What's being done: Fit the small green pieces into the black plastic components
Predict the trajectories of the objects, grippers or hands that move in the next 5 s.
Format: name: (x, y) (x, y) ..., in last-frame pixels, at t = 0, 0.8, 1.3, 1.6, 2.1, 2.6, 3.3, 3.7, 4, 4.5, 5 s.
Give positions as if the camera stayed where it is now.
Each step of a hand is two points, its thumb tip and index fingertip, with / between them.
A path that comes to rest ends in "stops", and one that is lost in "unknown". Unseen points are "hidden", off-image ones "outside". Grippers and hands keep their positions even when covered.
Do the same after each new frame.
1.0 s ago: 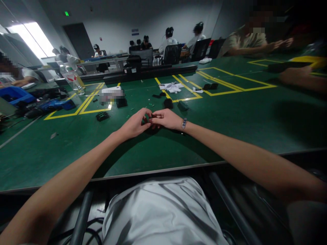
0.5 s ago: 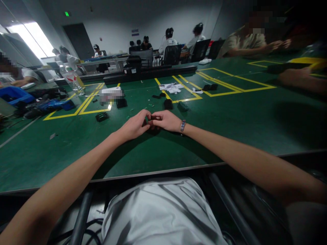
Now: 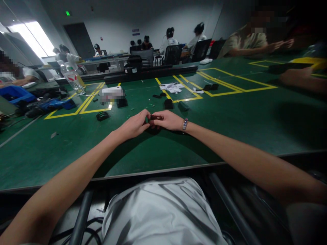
right hand: (151, 123)/(151, 124) (150, 121)/(150, 122) (151, 114)/(155, 122) stops

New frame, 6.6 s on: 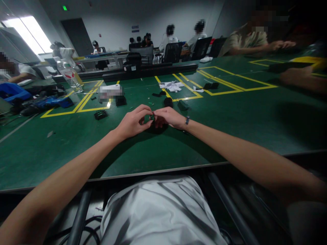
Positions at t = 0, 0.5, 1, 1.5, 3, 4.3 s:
black plastic component: (155, 122) (154, 121) (154, 122) (154, 123) (149, 118) (148, 114)
left hand: (151, 123)/(154, 117) (151, 123)/(154, 117) (151, 124)/(154, 118) (151, 124)/(154, 118) (150, 124)/(154, 110) (151, 121)/(150, 108)
right hand: (152, 113)/(155, 120) (153, 117)/(154, 120) (151, 120)/(151, 121) (151, 120)/(151, 121) (151, 118)/(150, 119) (148, 114)/(146, 114)

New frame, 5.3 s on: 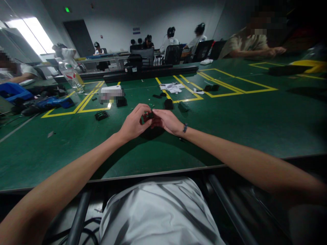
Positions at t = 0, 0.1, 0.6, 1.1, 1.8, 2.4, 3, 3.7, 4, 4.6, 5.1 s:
black plastic component: (149, 116) (149, 117) (150, 118) (151, 121) (151, 122) (149, 120) (150, 119) (149, 119) (150, 119) (154, 121) (155, 121)
left hand: (150, 120)/(153, 114) (151, 121)/(153, 114) (152, 121)/(153, 115) (150, 124)/(152, 118) (152, 124)/(151, 119) (153, 123)/(148, 119) (152, 122)/(149, 117) (153, 121)/(148, 119) (153, 120)/(148, 119) (152, 120)/(150, 121) (153, 123)/(152, 123)
right hand: (152, 111)/(150, 115) (152, 111)/(150, 115) (151, 113)/(151, 117) (150, 115)/(151, 119) (149, 116)/(151, 123) (149, 116)/(151, 124) (150, 114)/(151, 120) stops

